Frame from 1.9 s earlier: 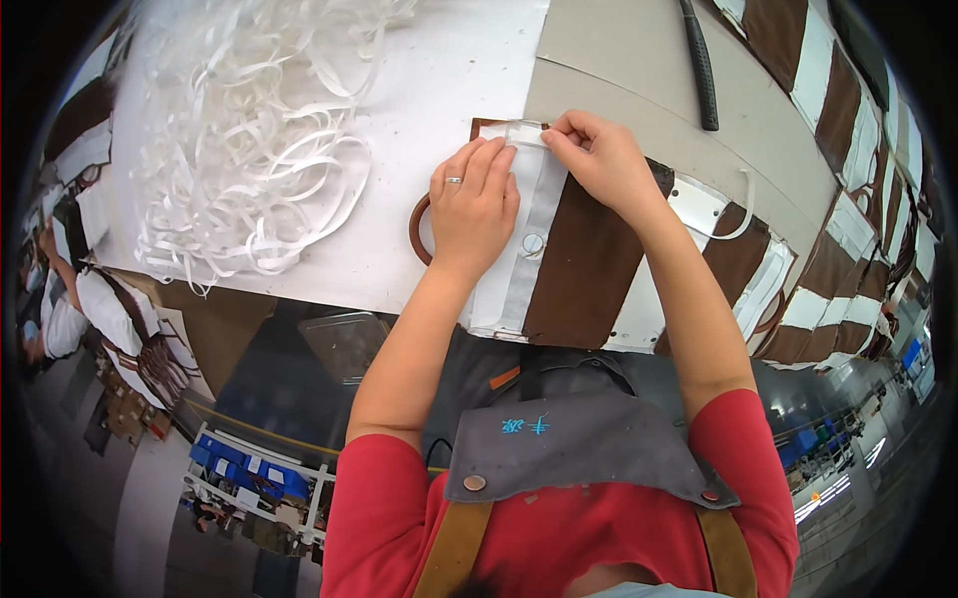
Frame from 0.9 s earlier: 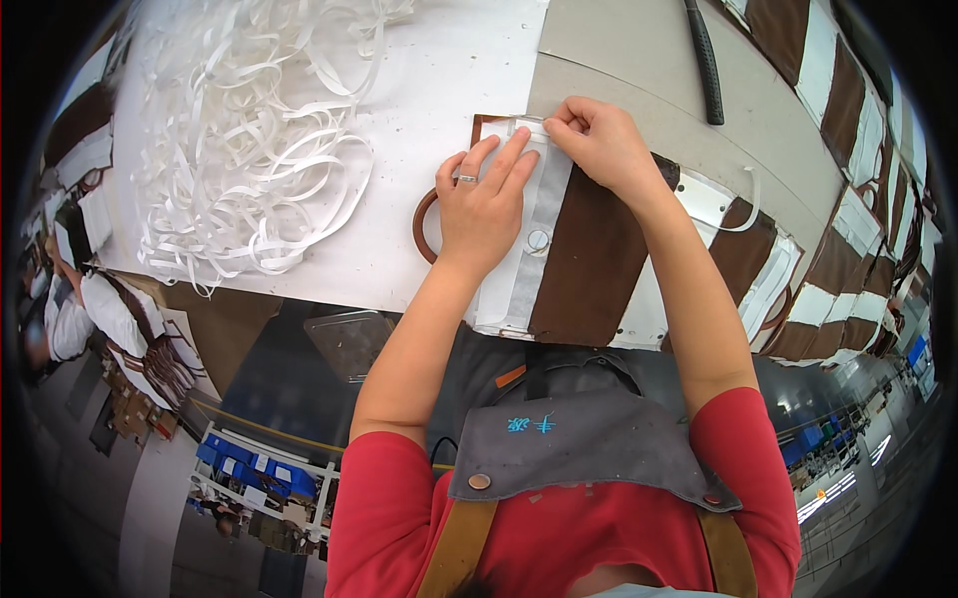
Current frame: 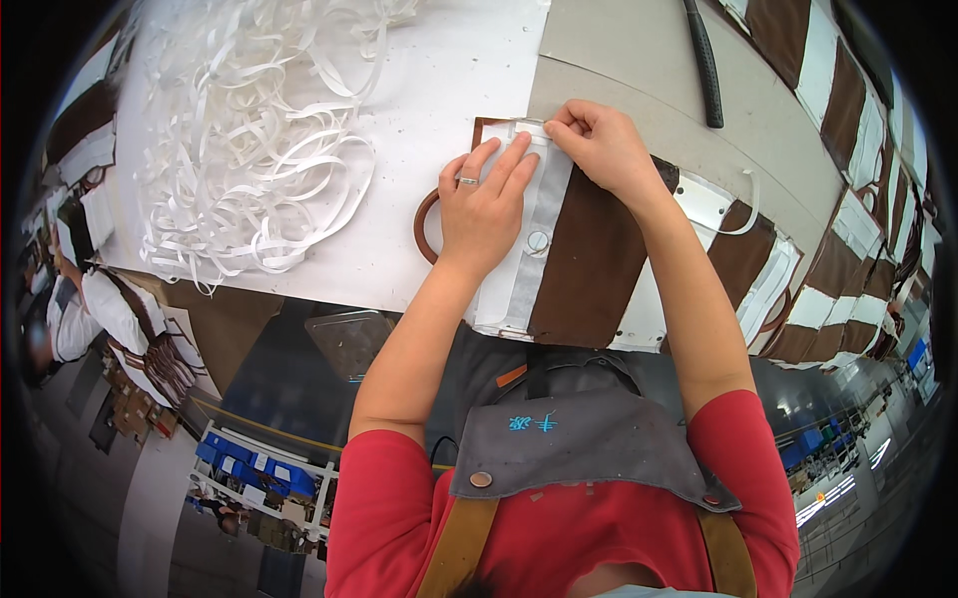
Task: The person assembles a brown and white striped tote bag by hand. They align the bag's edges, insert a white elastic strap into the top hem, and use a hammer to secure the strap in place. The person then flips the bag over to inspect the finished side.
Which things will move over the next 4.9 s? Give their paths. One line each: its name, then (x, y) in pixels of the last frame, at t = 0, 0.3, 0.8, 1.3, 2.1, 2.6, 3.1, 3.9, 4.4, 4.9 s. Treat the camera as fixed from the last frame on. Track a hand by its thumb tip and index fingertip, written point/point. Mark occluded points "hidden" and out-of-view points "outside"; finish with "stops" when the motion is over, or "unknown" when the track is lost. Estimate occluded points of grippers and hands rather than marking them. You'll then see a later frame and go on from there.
white strap: (707, 229) (708, 230) (708, 230) (708, 230) (705, 231) (702, 228) (706, 232) (642, 167) stops
left hand: (507, 179)/(529, 157) (506, 180)/(529, 158) (504, 181)/(533, 159) (503, 182)/(529, 156) (511, 177)/(526, 154) (461, 157)/(463, 128) (513, 175)/(526, 152) (520, 176)/(539, 142) (533, 178)/(548, 140) (566, 198)/(577, 156)
right hand: (548, 126)/(562, 137) (557, 127)/(564, 138) (553, 128)/(567, 141) (552, 128)/(566, 139) (548, 125)/(559, 135) (544, 124)/(556, 135) (548, 125)/(557, 134) (621, 154)/(627, 163) stops

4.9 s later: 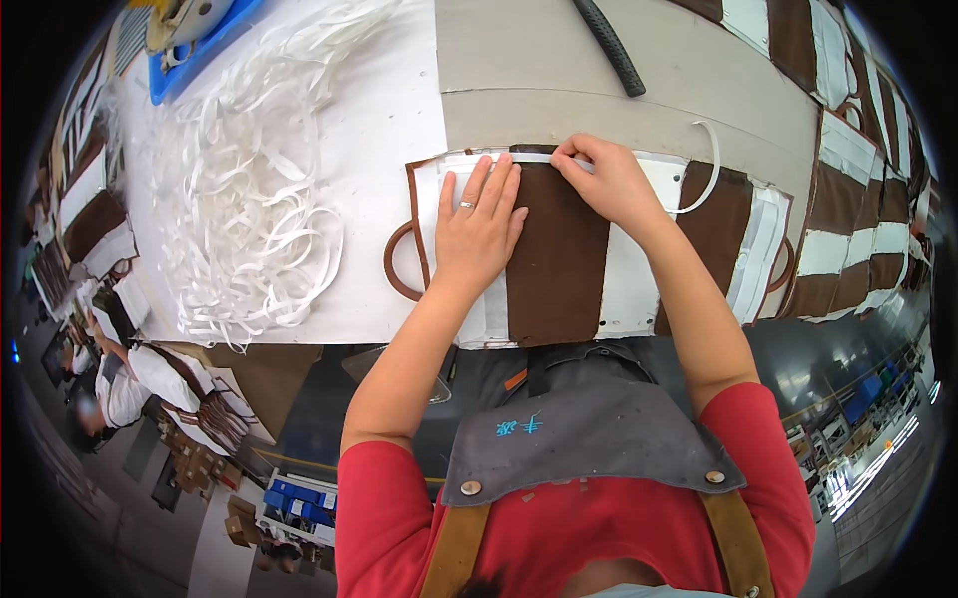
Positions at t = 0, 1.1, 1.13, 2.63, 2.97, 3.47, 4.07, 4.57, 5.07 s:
white strap: (582, 164) (623, 162) (622, 161) (633, 161) (630, 162) (627, 157) (628, 159) stops
left hand: (518, 209)/(514, 169) (524, 202)/(523, 159) (525, 202)/(522, 159) (610, 212)/(615, 166) (605, 210)/(611, 164) (616, 206)/(626, 162) (659, 218)/(669, 171) (669, 208)/(680, 168) (706, 223)/(721, 186)
right hand: (558, 158)/(565, 161) (637, 162)/(642, 165) (637, 162)/(642, 164) (644, 171)/(649, 170) (703, 185)/(704, 184) (693, 169)/(695, 171) (749, 191)/(747, 189) (743, 178)/(740, 177) (740, 184)/(740, 182)

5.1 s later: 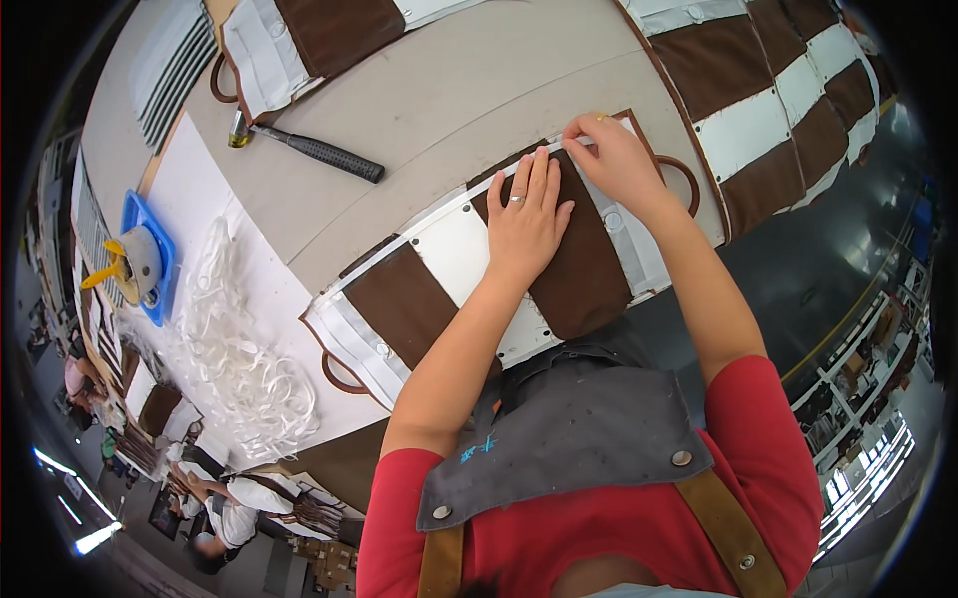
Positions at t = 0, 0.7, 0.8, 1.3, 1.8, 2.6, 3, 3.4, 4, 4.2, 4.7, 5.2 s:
white strap: (443, 211) (381, 256) (350, 298) (224, 441) (431, 242) (431, 261) (438, 225) (440, 215) (425, 227) (418, 254) (430, 221) (439, 217)
left hand: (566, 204)/(551, 161) (499, 250)/(478, 218) (498, 248)/(478, 214) (435, 271)/(409, 252) (383, 301)/(363, 282) (379, 307)/(366, 281) (377, 306)/(366, 280) (376, 305)/(365, 278) (382, 295)/(359, 274) (380, 301)/(357, 280) (380, 295)/(362, 272) (384, 292)/(365, 269)
right hand: (566, 145)/(570, 139) (405, 274)/(404, 264) (348, 398)/(338, 390) (230, 451)/(219, 442) (551, 227)/(542, 205) (411, 280)/(413, 272) (422, 229)/(434, 221) (425, 221)/(438, 211) (422, 227)/(436, 220) (395, 272)/(405, 263) (428, 222)/(441, 216) (426, 222)/(439, 216)

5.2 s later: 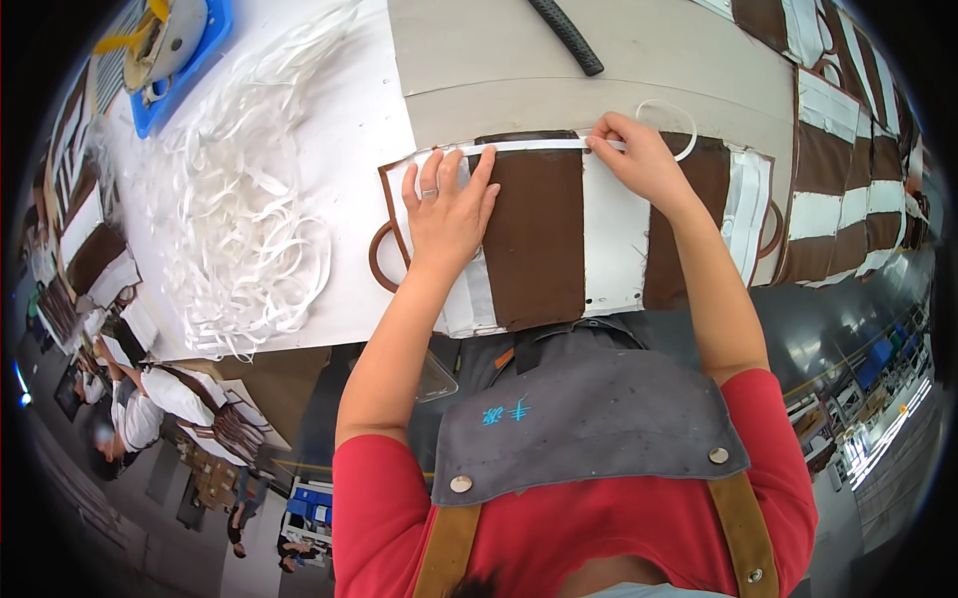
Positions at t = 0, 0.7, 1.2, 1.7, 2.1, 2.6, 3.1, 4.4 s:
left hand: (491, 187)/(489, 152) (535, 200)/(532, 155) (546, 201)/(543, 159) (566, 195)/(566, 152) (583, 192)/(583, 145) (627, 192)/(627, 151) (634, 189)/(646, 150) (687, 199)/(694, 157)
right hand: (592, 140)/(598, 142) (588, 137)/(594, 137) (583, 135)/(590, 135) (635, 155)/(641, 153) (644, 136)/(649, 137) (642, 145)/(656, 137) (717, 149)/(720, 145) (735, 157)/(733, 155)

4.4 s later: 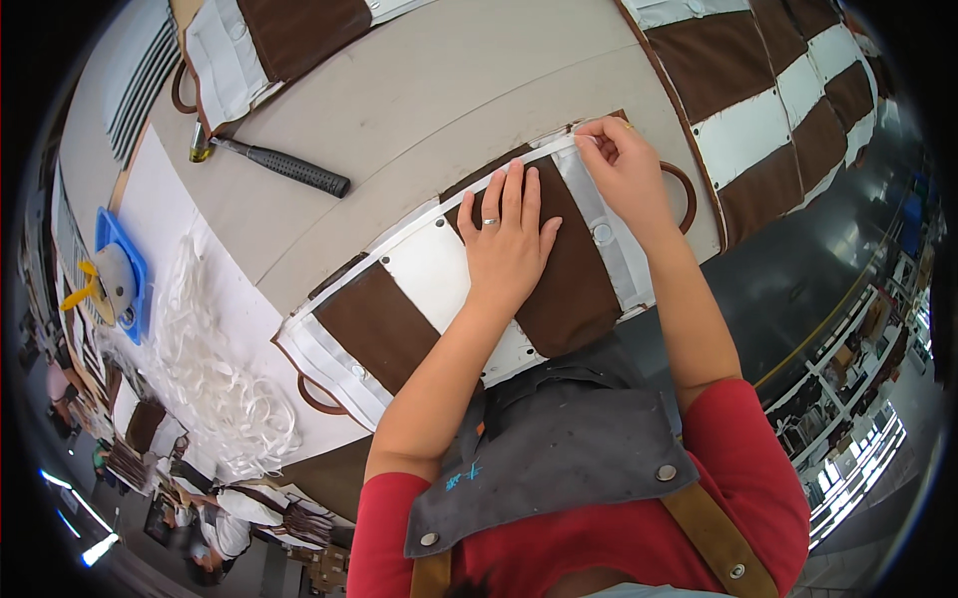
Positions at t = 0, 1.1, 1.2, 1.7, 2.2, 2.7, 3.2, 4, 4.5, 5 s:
left hand: (552, 219)/(530, 172) (580, 202)/(562, 150) (581, 199)/(567, 147) (584, 196)/(574, 144) (587, 191)/(571, 141) (590, 202)/(585, 156) (586, 203)/(581, 166) (574, 205)/(551, 157) (583, 203)/(567, 158) (589, 196)/(581, 154)
right hand: (579, 141)/(581, 137) (588, 136)/(596, 137) (587, 135)/(595, 136) (618, 126)/(619, 116) (606, 118)/(604, 113) (600, 130)/(605, 124) (566, 144)/(571, 142) (584, 127)/(589, 126) (589, 133)/(593, 135) (584, 128)/(590, 128)

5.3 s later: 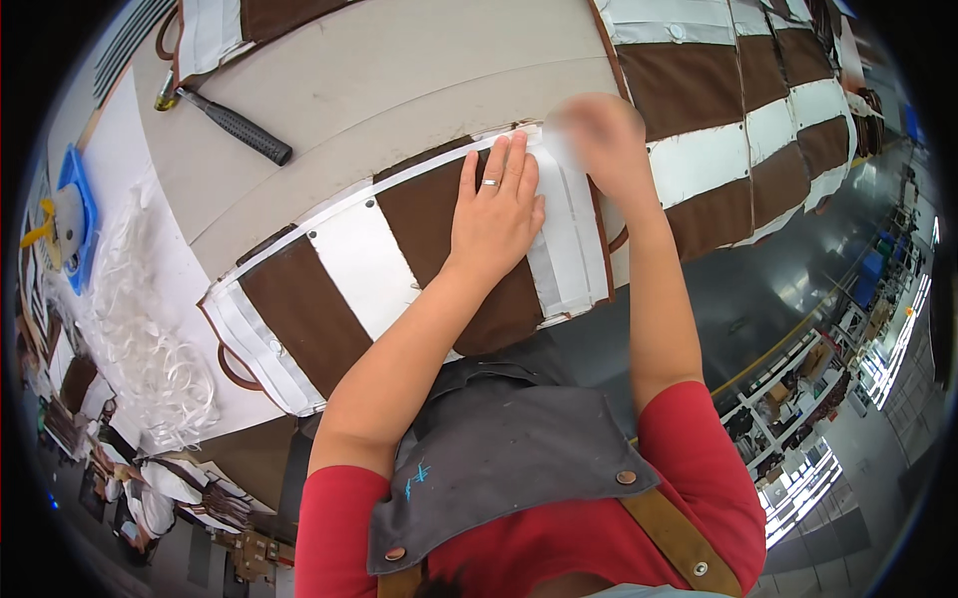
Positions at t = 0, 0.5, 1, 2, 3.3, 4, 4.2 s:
left hand: (534, 196)/(527, 158) (538, 188)/(533, 144) (540, 184)/(530, 133) (513, 142)/(512, 126) (499, 144)/(521, 134) (494, 142)/(508, 125) (490, 144)/(498, 132)
right hand: (567, 124)/(568, 113) (557, 114)/(557, 111) (556, 113)/(558, 112) (589, 96)/(589, 89) (570, 144)/(541, 128) (542, 153)/(536, 125) (544, 153)/(533, 122)

